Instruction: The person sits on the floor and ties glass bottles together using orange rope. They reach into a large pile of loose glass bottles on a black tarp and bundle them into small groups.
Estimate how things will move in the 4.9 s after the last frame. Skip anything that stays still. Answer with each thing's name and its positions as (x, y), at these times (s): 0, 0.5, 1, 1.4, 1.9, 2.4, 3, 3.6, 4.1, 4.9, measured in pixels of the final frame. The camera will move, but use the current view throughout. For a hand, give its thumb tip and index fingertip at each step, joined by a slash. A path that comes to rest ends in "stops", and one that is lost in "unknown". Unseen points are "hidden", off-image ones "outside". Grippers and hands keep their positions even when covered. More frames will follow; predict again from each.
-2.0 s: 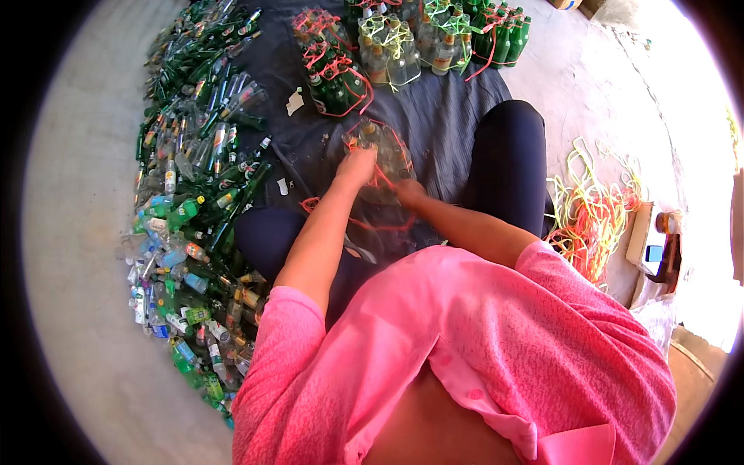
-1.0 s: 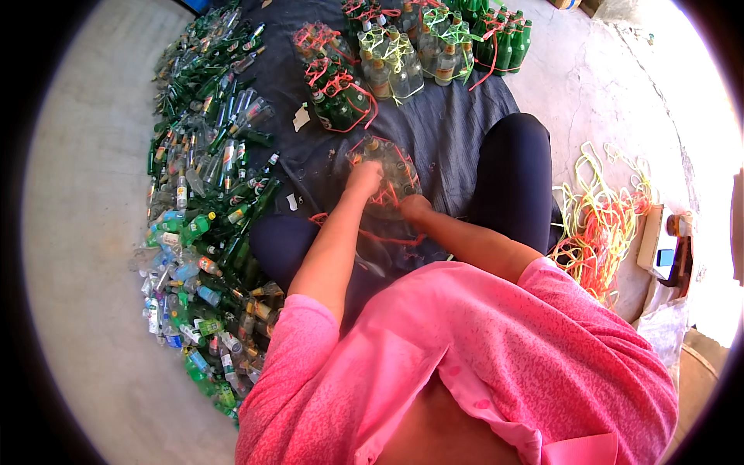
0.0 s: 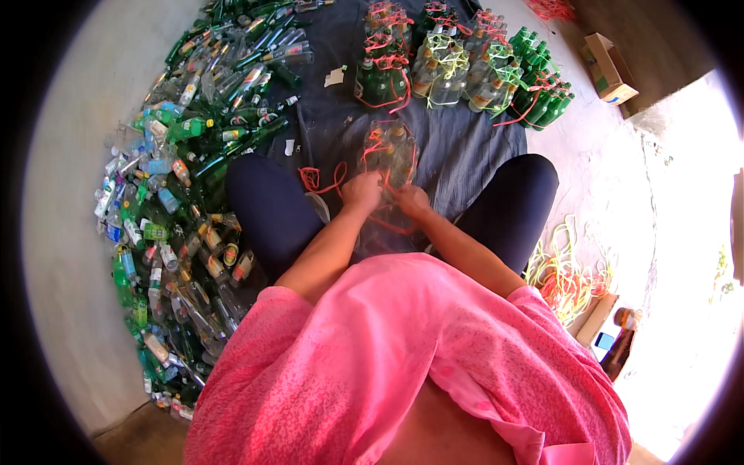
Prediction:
orange rope: (381, 181) (382, 176) (378, 171) (377, 169) (384, 165) (388, 157) (385, 162) (386, 159) (386, 161) (390, 182)
left hand: (381, 190)/(379, 180) (379, 189)/(377, 184) (382, 191)/(377, 182) (387, 179)/(380, 178) (373, 161)/(354, 153) (402, 179)/(401, 181) (404, 184)/(402, 186) (401, 181)/(400, 182) (400, 186)/(397, 182) (378, 170)/(380, 168)
right hand: (398, 201)/(396, 200) (400, 183)/(405, 183) (411, 188)/(413, 183) (409, 182)/(408, 180) (394, 185)/(396, 183) (397, 191)/(395, 187) (406, 201)/(406, 199) (418, 203)/(410, 196) (403, 184)/(408, 188) (395, 190)/(398, 193)

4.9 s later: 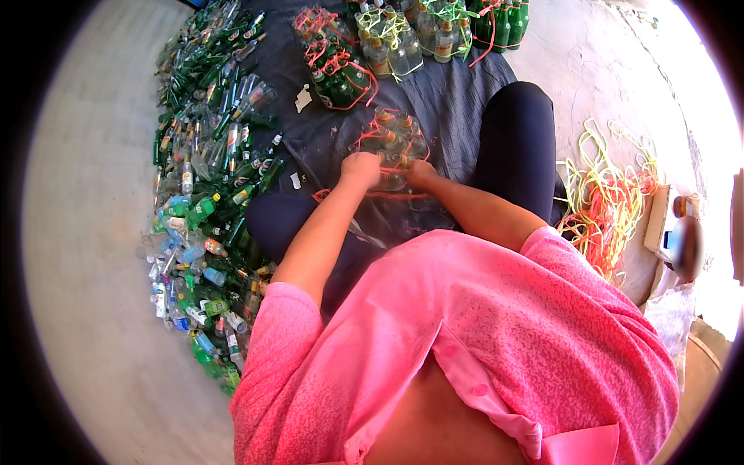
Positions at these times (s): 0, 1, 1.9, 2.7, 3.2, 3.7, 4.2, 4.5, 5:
left hand: (373, 167)/(375, 164) (371, 147)/(369, 148) (361, 148)/(360, 142) (380, 179)/(349, 160) (376, 174)/(348, 150) (380, 167)/(380, 160) (385, 169)/(387, 167) (385, 172)/(386, 173) (384, 170)/(388, 166)
right hand: (402, 175)/(407, 176) (395, 176)/(399, 175) (409, 180)/(406, 181) (397, 175)/(399, 176) (405, 186)/(408, 185) (408, 173)/(400, 169) (396, 154)/(398, 152) (389, 157)/(398, 156) (400, 163)/(406, 160)

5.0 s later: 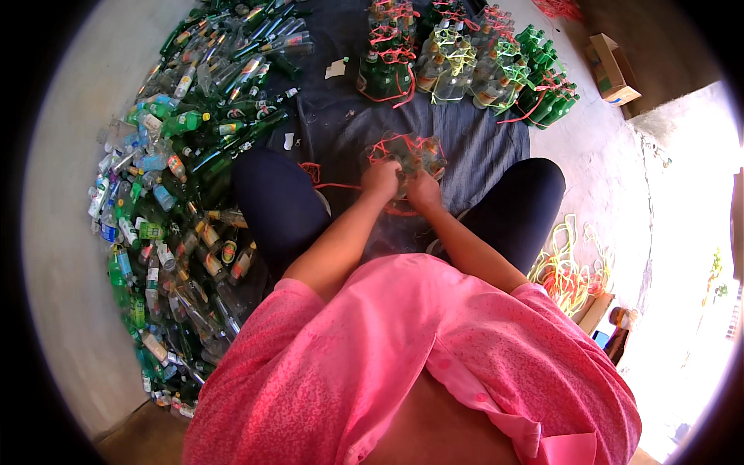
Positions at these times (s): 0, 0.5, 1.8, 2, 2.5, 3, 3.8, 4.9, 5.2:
orange rope: (399, 170) (402, 171) (392, 161) (396, 153) (412, 161) (405, 160) (400, 174) (394, 170) (391, 171)
left hand: (392, 174)/(397, 172) (399, 182)/(402, 179) (403, 186)/(400, 185) (396, 180)/(393, 178) (404, 176)/(402, 171) (394, 165)/(391, 164) (397, 164)/(398, 160) (391, 151)/(394, 151) (386, 151)/(388, 153)
right hand: (410, 176)/(415, 176) (410, 204)/(412, 200) (397, 197)/(399, 198) (398, 196)/(398, 197) (402, 196)/(403, 198) (397, 190)/(399, 191) (397, 187)/(396, 191) stops

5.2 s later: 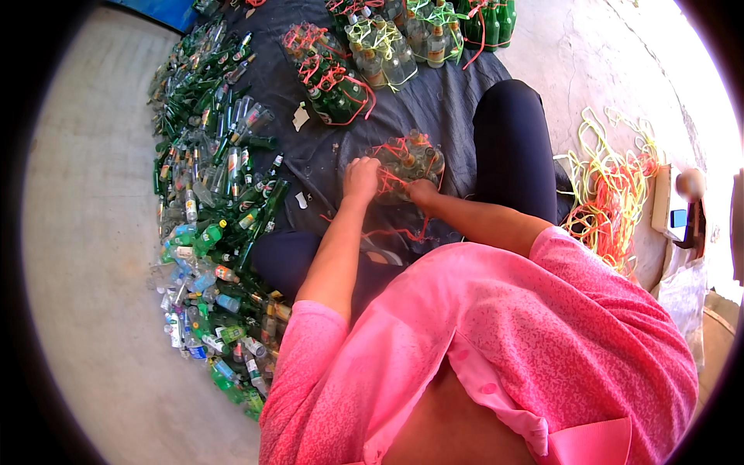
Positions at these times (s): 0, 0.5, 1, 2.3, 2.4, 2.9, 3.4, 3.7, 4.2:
left hand: (374, 167)/(377, 167) (380, 162)/(379, 160) (380, 164)/(374, 163) (405, 184)/(373, 171) (402, 182)/(372, 167) (398, 189)/(369, 166) (399, 188)/(370, 169) (399, 184)/(381, 172) (404, 179)/(421, 194)
right hand: (402, 187)/(404, 192) (419, 213)/(409, 196) (423, 212)/(410, 196) (432, 192)/(428, 186) (436, 192)/(427, 187) (416, 180)/(422, 180) (417, 169)/(427, 168) (423, 172)/(432, 171) (424, 177)/(430, 176)

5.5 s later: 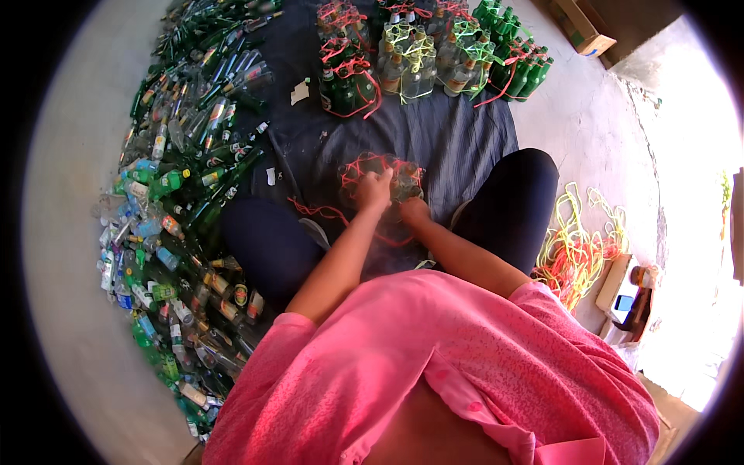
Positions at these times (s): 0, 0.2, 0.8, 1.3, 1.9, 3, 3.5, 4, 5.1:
bundle of clear glass bottles: (382, 184) (379, 186) (381, 183) (369, 182) (364, 179) (384, 188) (382, 188) (384, 188) (375, 185)
orange rope: (370, 178) (368, 180) (367, 179) (355, 181) (348, 179) (387, 186) (389, 189) (389, 189) (379, 182)
left hand: (389, 172)/(386, 184) (389, 177)/(390, 181) (397, 189)/(397, 187) (396, 200)/(396, 200) (390, 200)/(392, 197) (381, 172)/(380, 174) (379, 169)/(379, 169) (387, 167)/(387, 164) (387, 204)/(388, 199)
right hand: (401, 208)/(404, 212) (398, 213)/(399, 217) (396, 202)/(401, 203) (396, 199)/(401, 200) (393, 198)/(395, 198) (397, 190)/(401, 189) (398, 199)/(401, 201) (396, 203)/(396, 205) (395, 204)/(399, 207)

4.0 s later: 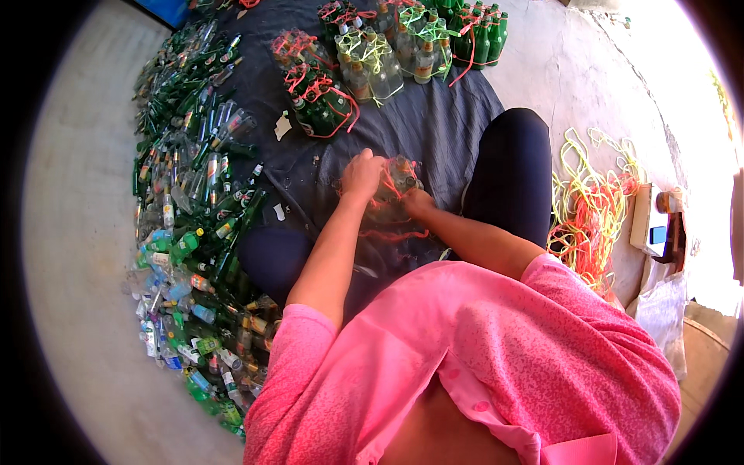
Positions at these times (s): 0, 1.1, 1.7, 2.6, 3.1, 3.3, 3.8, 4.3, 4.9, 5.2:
orange rope: (392, 188) (381, 185) (386, 184) (386, 189) (385, 190) (376, 188) (377, 183) (378, 172) (379, 172) (380, 177)
left hand: (382, 168)/(382, 165) (393, 204)/(393, 199) (399, 205)/(391, 200) (394, 217)/(394, 210) (375, 209)/(376, 205) (354, 213)/(355, 213) (352, 187)/(349, 180) (409, 197)/(409, 201) (411, 201)/(412, 203) (410, 204)/(412, 204)
right hand: (404, 200)/(405, 202) (402, 201)/(408, 203) (414, 210)/(414, 207) (413, 188)/(419, 187) (416, 191)/(424, 188) (424, 190)/(427, 185) (405, 204)/(404, 202) (417, 204)/(416, 204) (423, 217)/(418, 215) (410, 211)/(408, 213)

